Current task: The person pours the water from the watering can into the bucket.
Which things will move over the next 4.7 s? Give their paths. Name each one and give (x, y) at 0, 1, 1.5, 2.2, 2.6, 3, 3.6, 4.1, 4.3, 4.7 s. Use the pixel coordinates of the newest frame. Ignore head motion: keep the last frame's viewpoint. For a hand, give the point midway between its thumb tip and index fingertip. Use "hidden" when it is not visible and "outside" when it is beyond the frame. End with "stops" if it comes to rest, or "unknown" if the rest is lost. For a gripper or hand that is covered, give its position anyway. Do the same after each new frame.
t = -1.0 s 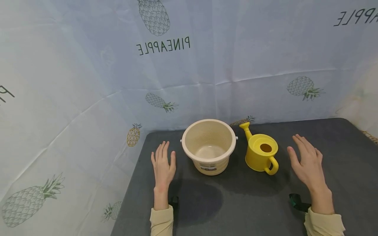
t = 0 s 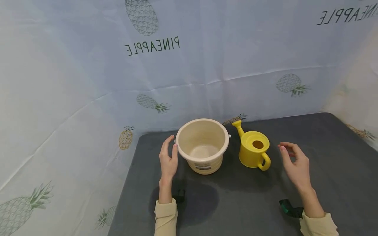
right hand: (283, 148) (272, 156) (270, 157) (267, 157) (266, 157) (266, 157) (268, 156) (271, 156) stops

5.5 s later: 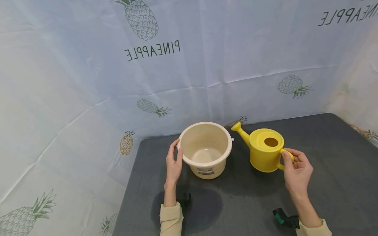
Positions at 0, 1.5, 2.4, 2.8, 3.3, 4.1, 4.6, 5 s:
yellow watering can: (265, 151) (258, 147) (255, 145) (254, 143) stops
right hand: (287, 153) (281, 142) (275, 138) (273, 135) (271, 135) stops

